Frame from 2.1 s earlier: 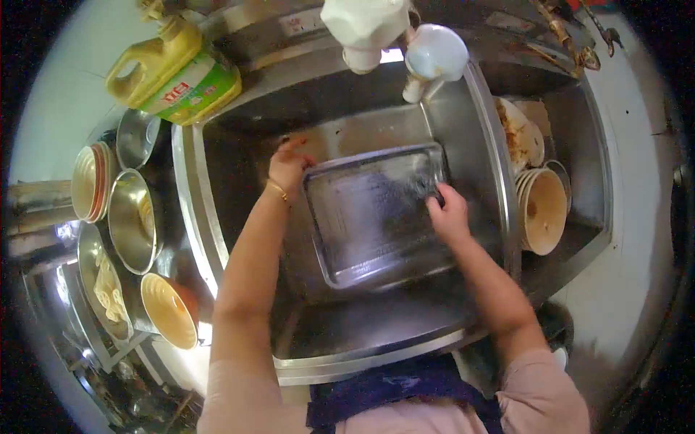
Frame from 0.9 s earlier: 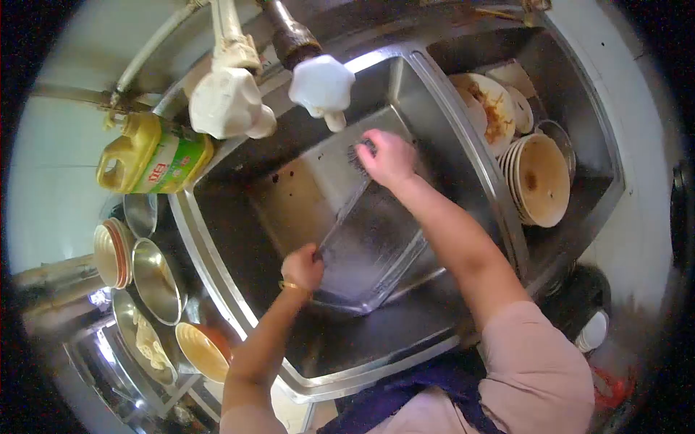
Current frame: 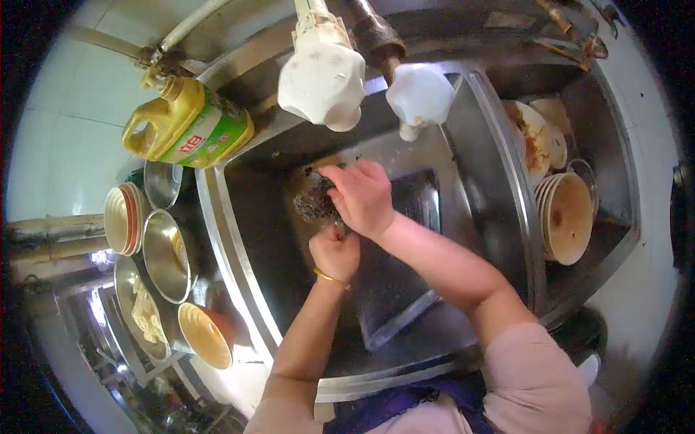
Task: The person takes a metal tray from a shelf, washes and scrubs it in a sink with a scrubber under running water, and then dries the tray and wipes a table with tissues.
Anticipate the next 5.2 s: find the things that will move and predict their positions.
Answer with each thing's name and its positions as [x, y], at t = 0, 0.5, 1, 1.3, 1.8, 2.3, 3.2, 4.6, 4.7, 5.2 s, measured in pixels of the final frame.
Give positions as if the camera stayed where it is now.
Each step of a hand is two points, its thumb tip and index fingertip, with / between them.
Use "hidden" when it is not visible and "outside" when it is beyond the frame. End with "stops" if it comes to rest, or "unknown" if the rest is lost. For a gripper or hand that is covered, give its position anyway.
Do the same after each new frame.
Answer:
rectangular metal tray: [393, 260] [376, 255] [374, 253] [392, 268] [383, 260] [315, 249] [428, 219] [380, 254] [396, 230] [453, 229]
steel wool scrubber: [316, 202] [365, 156] [319, 221] [350, 189] [344, 183] [426, 188] stops
white faucet knob: [321, 82] [321, 82] [321, 82] [321, 82] [321, 82] [321, 82] [334, 92] [322, 81] stops
left hand: [348, 235]/[346, 233] [338, 254]/[331, 249] [325, 248]/[320, 236] [346, 285]/[343, 282] [337, 286]/[336, 283] [287, 317]/[269, 301] [343, 275]/[350, 251] [339, 314]/[345, 305] [353, 297]/[362, 291] [366, 187]/[372, 185]
right hand: [337, 189]/[330, 174] [373, 145]/[371, 144] [315, 202]/[314, 192] [355, 191]/[356, 184] [354, 191]/[351, 172] [455, 152]/[461, 127] [366, 115]/[304, 112] [417, 171]/[421, 147] [437, 161]/[428, 136] [536, 231]/[536, 191]

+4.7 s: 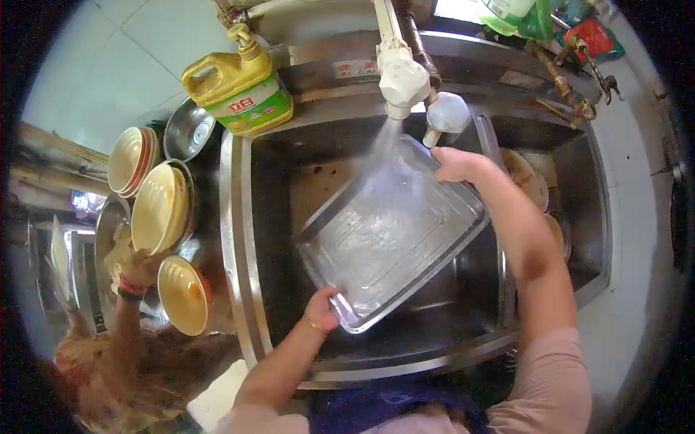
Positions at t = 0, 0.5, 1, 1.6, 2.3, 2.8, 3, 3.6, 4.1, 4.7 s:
rectangular metal tray: [391, 231] [442, 236] [459, 211] [345, 183] [403, 196] [354, 190] [317, 189] [325, 191] [399, 218] [367, 221]
left hand: [337, 289]/[346, 285] [372, 191]/[375, 192] [379, 193]/[376, 192] [248, 231]/[258, 204] [322, 222]/[356, 222] [289, 226]/[293, 214] [290, 254]/[271, 223] [320, 270]/[299, 251] [325, 265]/[332, 265] [275, 305]/[269, 223]
right hand: [438, 178]/[434, 159] [512, 242]/[515, 212] [523, 253]/[532, 234] [426, 217]/[426, 211] [466, 150]/[468, 134] [449, 160]/[453, 155] [409, 164]/[410, 168] [348, 235]/[345, 236] [491, 219]/[483, 186] [486, 228]/[474, 208]

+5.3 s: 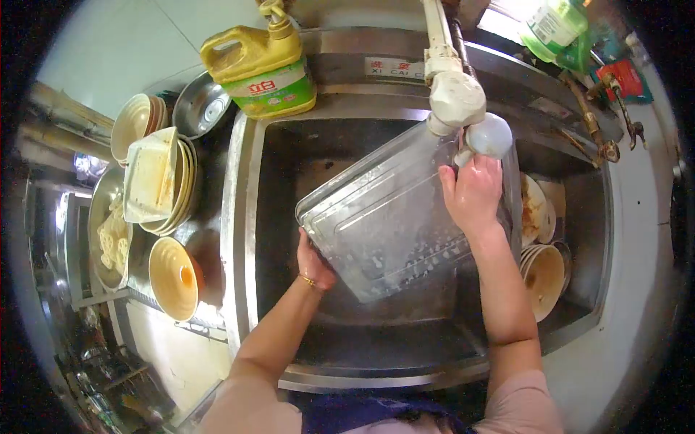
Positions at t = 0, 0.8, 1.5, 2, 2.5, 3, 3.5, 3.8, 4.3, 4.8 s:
rectangular metal tray: [393, 215] [389, 205] [364, 222] [360, 242] [374, 202] [375, 198] [395, 178] [403, 173] [357, 193] [431, 202]
left hand: [302, 224]/[334, 214] [298, 218]/[330, 207] [272, 258]/[302, 241] [261, 263]/[287, 249] [276, 214]/[306, 199] [289, 196]/[323, 183] [304, 211]/[334, 198] [301, 212]/[336, 195] [262, 226]/[298, 211] [351, 172]/[331, 153]
right hand: [447, 168]/[464, 140] [384, 207]/[397, 160] [378, 180]/[405, 140] [430, 168]/[442, 148] [452, 154]/[452, 147] [384, 176]/[401, 138] [405, 214]/[404, 178] [371, 193]/[367, 155] [445, 191]/[467, 158] [504, 252]/[506, 233]

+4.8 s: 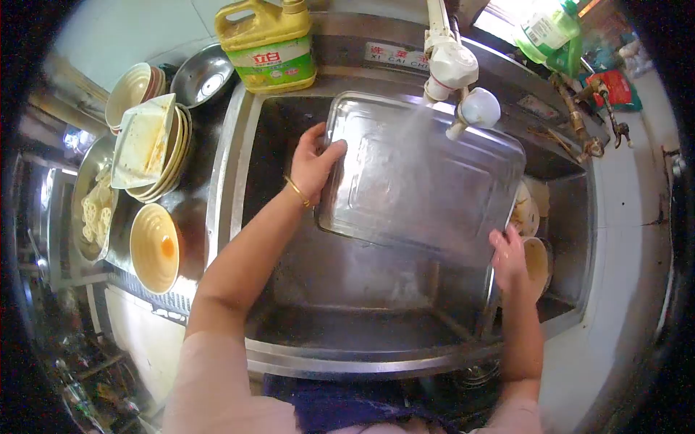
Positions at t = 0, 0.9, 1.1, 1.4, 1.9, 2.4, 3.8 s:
rectangular metal tray: [421, 179] [474, 240] [447, 236] [381, 184] [350, 181] [316, 204] outside
white faucet knob: [453, 64] [453, 64] [453, 64] [453, 64] [465, 82] [476, 99] hidden
left hand: [345, 144]/[326, 127] [413, 130]/[410, 155] [364, 168]/[368, 178] [300, 198]/[303, 182] [287, 218]/[280, 193] [258, 256]/[244, 227] [230, 424]/[230, 427]
right hand: [491, 233]/[493, 217] [536, 311]/[538, 318] [543, 272]/[544, 261] [536, 232]/[546, 201] [491, 108]/[447, 67] [463, 94]/[454, 75] outside

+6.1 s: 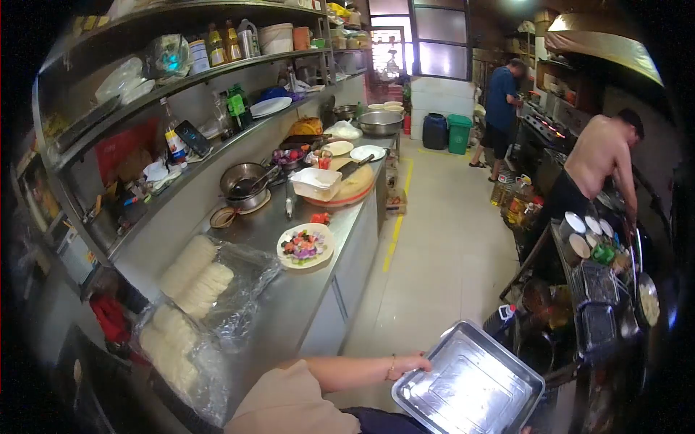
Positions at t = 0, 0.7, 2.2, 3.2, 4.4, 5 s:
rectangular metal tray: [469, 385] [457, 231] [442, 126] [439, 84] [390, 86] [372, 84]
left hand: [433, 363]/[438, 362] [422, 236]/[422, 235] [425, 121]/[423, 127] [411, 98]/[412, 100] [380, 93]/[377, 96] [362, 89]/[359, 89]
right hand: [528, 419]/[517, 419] [511, 259]/[509, 259] [462, 131]/[461, 134] [448, 88]/[448, 84] [400, 84]/[399, 84] [382, 80]/[381, 80]

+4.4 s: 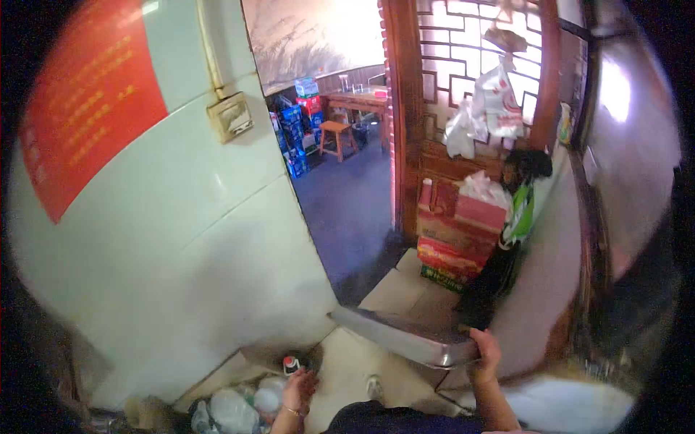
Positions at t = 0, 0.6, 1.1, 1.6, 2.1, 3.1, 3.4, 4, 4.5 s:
rectangular metal tray: [404, 336] [379, 188] [323, 151] [332, 121] [352, 99] [405, 94] [415, 95] [401, 82] [380, 84]
red and black cloth: hidden hidden hidden [458, 112] [458, 112] [461, 110] [456, 101] [408, 84] [385, 91]
left hand: [308, 374]/[303, 364] [336, 199]/[328, 193] [298, 166]/[293, 167] [311, 125]/[311, 125] [329, 95]/[328, 97] [390, 83]/[389, 86] [400, 86]/[401, 89] [389, 79]/[388, 81] [367, 81]/[366, 84]
right hand: [475, 342]/[472, 334] [430, 176]/[428, 173] [348, 129]/[346, 125] [352, 116]/[353, 113] [369, 100]/[369, 102] [456, 113]/[459, 111] [454, 100]/[456, 101] [405, 85]/[406, 84] [385, 92]/[385, 93]

